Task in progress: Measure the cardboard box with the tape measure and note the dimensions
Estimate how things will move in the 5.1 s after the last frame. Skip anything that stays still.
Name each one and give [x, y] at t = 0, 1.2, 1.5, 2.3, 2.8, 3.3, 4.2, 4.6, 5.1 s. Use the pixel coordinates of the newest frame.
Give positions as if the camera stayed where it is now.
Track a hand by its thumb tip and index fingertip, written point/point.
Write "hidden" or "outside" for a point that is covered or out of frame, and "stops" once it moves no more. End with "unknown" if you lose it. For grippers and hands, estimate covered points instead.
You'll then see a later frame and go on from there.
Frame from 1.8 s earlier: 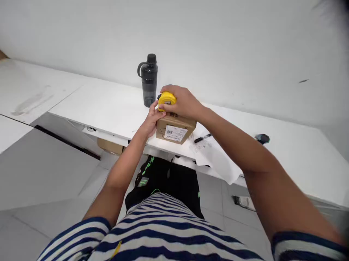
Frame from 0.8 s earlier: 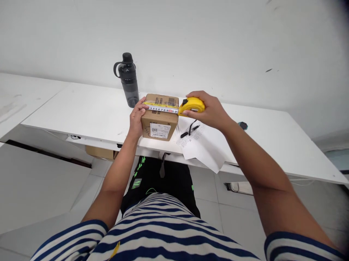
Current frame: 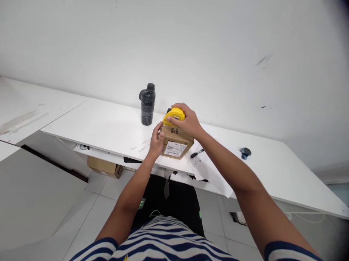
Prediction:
yellow tape measure: [174, 116] [202, 164] [201, 165] [201, 164] [201, 164] [200, 164] [199, 165] [198, 165] [199, 168]
small cardboard box with labels: [177, 141] [173, 131] stops
black pen: [197, 153] [206, 143] [225, 149] [218, 153] [219, 153] [219, 151] [219, 152] [219, 151] [202, 146]
left hand: [163, 131]/[162, 122] [207, 161]/[202, 160] [205, 161]/[199, 160] [206, 161]/[200, 160] [206, 161]/[199, 160] [204, 162]/[198, 160] [202, 160]/[202, 159] [202, 161]/[201, 159] [204, 167]/[198, 163]
right hand: [169, 117]/[171, 107] [209, 143]/[209, 137] [216, 138]/[209, 140] [208, 146]/[208, 153] [209, 146]/[210, 153] [210, 146]/[213, 154] [211, 146]/[214, 154] [210, 146]/[212, 154] [208, 146]/[207, 137]

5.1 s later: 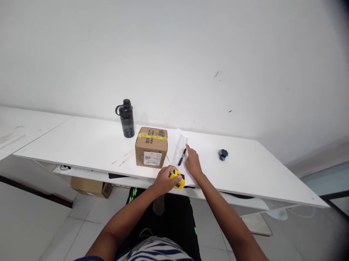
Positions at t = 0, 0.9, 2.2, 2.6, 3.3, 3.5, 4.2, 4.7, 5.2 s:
yellow tape measure: [177, 179] [139, 133] [139, 134] [153, 121] [153, 133] [157, 142] [148, 127] [142, 121] [110, 138]
small cardboard box with labels: [152, 147] [155, 154] [154, 151] [154, 147] [152, 149] [152, 147] [152, 151] [135, 148] [123, 159]
black pen: [183, 156] [176, 160] stops
left hand: [180, 177]/[177, 174] [141, 145]/[135, 135] [146, 148]/[134, 139] [144, 134]/[140, 126] [144, 134]/[145, 127] [144, 133]/[146, 128] [143, 133]/[145, 129] [117, 144]/[120, 139] [105, 153]/[104, 148]
right hand: [186, 155]/[185, 146] [138, 137]/[138, 129] [138, 139]/[138, 128] [149, 121]/[154, 113] [149, 134]/[152, 126] [154, 143]/[156, 134] [145, 128]/[150, 118] [144, 119]/[144, 117] [107, 138]/[111, 128]

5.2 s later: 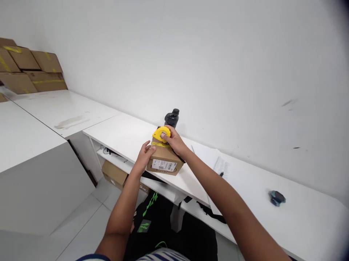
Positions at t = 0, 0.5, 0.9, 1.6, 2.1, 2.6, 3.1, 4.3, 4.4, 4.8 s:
yellow tape measure: [162, 134] [161, 137] [192, 144] [194, 145] [155, 136] [201, 175] [207, 169] [209, 174] stops
small cardboard box with labels: [165, 156] [166, 157] [165, 153] [165, 153] [166, 157] [162, 147] stops
black pen: [221, 175] [221, 175] [221, 175] [221, 175] [221, 175] [221, 175] [222, 164] [244, 185] stops
left hand: [155, 146]/[150, 141] [156, 145]/[153, 138] [156, 144]/[154, 139] [155, 144]/[153, 138] [154, 143]/[144, 137] [203, 175]/[205, 172] [216, 171]/[209, 167] [215, 178]/[207, 168] stops
right hand: [161, 134]/[163, 125] [162, 141]/[157, 130] [194, 150]/[189, 138] [195, 150]/[190, 137] [156, 140]/[152, 128] [218, 187]/[204, 165] [228, 169]/[223, 165] [231, 177]/[232, 185] stops

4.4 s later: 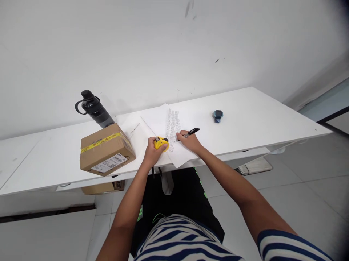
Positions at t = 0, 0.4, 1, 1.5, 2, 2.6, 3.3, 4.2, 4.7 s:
yellow tape measure: [161, 144] [161, 144] [160, 144] [161, 143] [161, 143] [161, 144] [161, 144] [158, 145] [93, 169]
black pen: [189, 134] [189, 133] [189, 133] [190, 133] [190, 134] [185, 133] [174, 126] [173, 132] [173, 132]
left hand: [165, 145]/[157, 140] [166, 145]/[158, 140] [166, 145]/[158, 139] [166, 145]/[158, 140] [166, 145]/[158, 140] [166, 145]/[158, 140] [166, 146]/[159, 141] [167, 146]/[159, 142] [58, 212]/[79, 167]
right hand: [177, 134]/[181, 140] [177, 134]/[182, 140] [178, 134]/[183, 140] [179, 133]/[183, 140] [179, 134]/[186, 140] [182, 130]/[182, 124] [183, 129]/[184, 124] [177, 133]/[174, 131] [101, 178]/[90, 150]

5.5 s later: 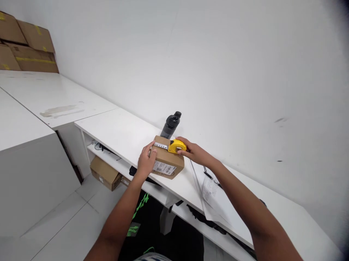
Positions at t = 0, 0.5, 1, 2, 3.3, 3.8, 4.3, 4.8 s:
yellow tape measure: [177, 147] [199, 154] [194, 147] [162, 137] [194, 167] [192, 155] [184, 151] [186, 153]
small cardboard box with labels: [166, 158] [165, 155] [166, 155] [162, 158] [172, 167] [171, 170] [177, 177] [177, 176]
left hand: [154, 149]/[154, 141] [154, 147]/[154, 139] [155, 148]/[150, 139] [153, 141]/[156, 137] [167, 145]/[172, 147] [168, 146]/[173, 148] [171, 151]/[176, 150] [174, 151]/[176, 143]
right hand: [179, 151]/[175, 138] [201, 160]/[199, 146] [194, 153]/[194, 140] [162, 139]/[163, 127] [189, 171]/[202, 161] [190, 157]/[195, 146] [182, 153]/[183, 142] [185, 155]/[186, 143]

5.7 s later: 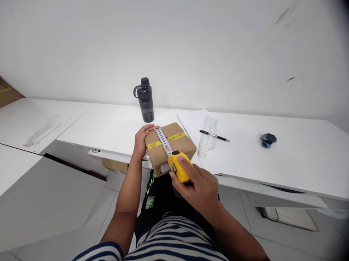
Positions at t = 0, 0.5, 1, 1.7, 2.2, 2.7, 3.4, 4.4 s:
yellow tape measure: [179, 166] [170, 136] [171, 115] [162, 122] [145, 124] [144, 123] [145, 123] [190, 127]
small cardboard box with labels: [169, 148] [164, 152] [161, 150] [150, 151] [158, 143] [156, 146] [157, 146] [158, 138]
left hand: [149, 131]/[153, 126] [148, 131]/[152, 127] [138, 135]/[135, 129] [126, 142]/[127, 141] [133, 131]/[141, 127] [143, 135]/[140, 122] [142, 134]/[139, 123] [140, 133]/[137, 123]
right hand: [175, 170]/[178, 153] [167, 143]/[173, 124] [168, 123]/[174, 103] [159, 127]/[173, 107] [143, 130]/[146, 104] [146, 127]/[138, 113] [143, 128]/[138, 114] [186, 134]/[185, 119]

